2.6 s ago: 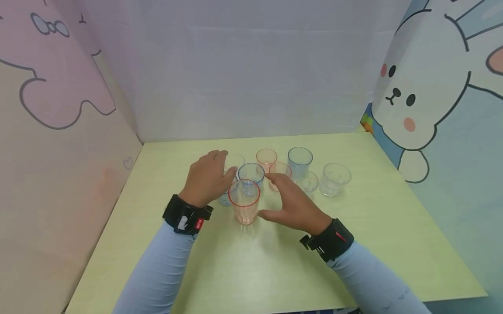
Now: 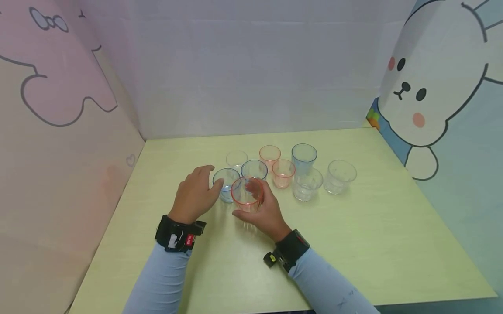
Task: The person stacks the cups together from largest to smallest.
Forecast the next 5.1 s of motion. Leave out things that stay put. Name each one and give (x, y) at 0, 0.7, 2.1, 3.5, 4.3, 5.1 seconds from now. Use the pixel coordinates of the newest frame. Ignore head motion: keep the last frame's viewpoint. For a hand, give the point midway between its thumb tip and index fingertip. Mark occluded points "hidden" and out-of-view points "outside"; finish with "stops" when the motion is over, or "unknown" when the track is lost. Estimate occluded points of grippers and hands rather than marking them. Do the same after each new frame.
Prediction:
large pink translucent cup: (248, 200) (252, 200) (280, 208) stops
left hand: (217, 174) (216, 176) (213, 180) (219, 182) (222, 182) (225, 181)
right hand: (241, 196) (244, 197) (272, 205) (273, 208) (279, 205) (282, 206)

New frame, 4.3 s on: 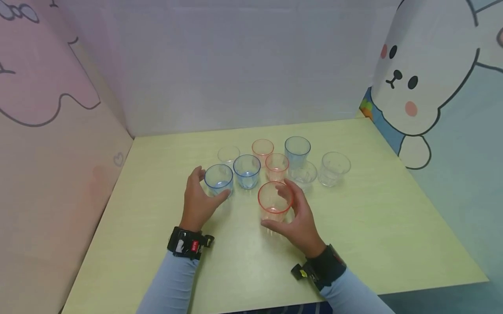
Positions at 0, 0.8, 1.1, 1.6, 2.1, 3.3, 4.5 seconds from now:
left hand: (214, 178) (217, 177) (218, 176) (221, 177) (221, 177) (217, 174) (228, 170)

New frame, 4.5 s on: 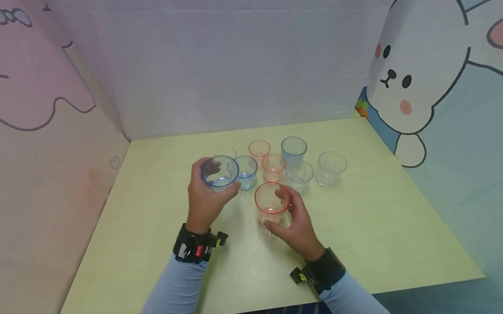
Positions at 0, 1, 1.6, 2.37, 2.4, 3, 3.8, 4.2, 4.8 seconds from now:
large pink translucent cup: (272, 205) (271, 205) (273, 207) (274, 215) (274, 215) (276, 219) stops
blue translucent cup: (220, 176) (237, 176) (256, 178) (270, 183) (271, 183) (272, 188) (273, 191) stops
left hand: (225, 171) (244, 172) (262, 173) (275, 178) (276, 178) (279, 185) (280, 188) stops

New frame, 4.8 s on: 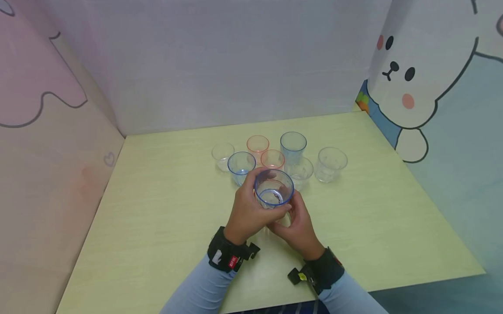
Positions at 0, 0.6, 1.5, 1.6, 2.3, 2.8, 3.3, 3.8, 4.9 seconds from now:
left hand: (280, 189) (279, 188) (279, 192) (278, 191) (233, 171) (226, 166) (234, 168) (238, 168) (242, 164)

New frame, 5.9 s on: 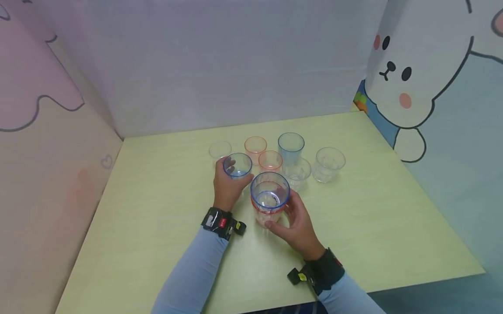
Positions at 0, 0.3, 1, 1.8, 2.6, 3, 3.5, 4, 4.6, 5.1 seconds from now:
blue translucent cup: (237, 169) (236, 168) (232, 162) (238, 161) (252, 164) (262, 170) (267, 176) (270, 178) (270, 181) (271, 184)
left hand: (240, 165) (239, 165) (238, 158) (245, 155) (259, 161) (270, 167) (275, 173) (277, 176) (276, 179) (277, 181)

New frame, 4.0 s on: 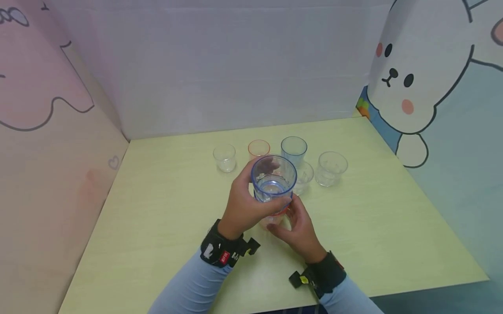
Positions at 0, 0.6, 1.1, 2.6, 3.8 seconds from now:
left hand: (280, 178) (279, 181) (280, 183) (278, 187) (279, 190)
right hand: (274, 206) (275, 206) (276, 206) (274, 208) (300, 202)

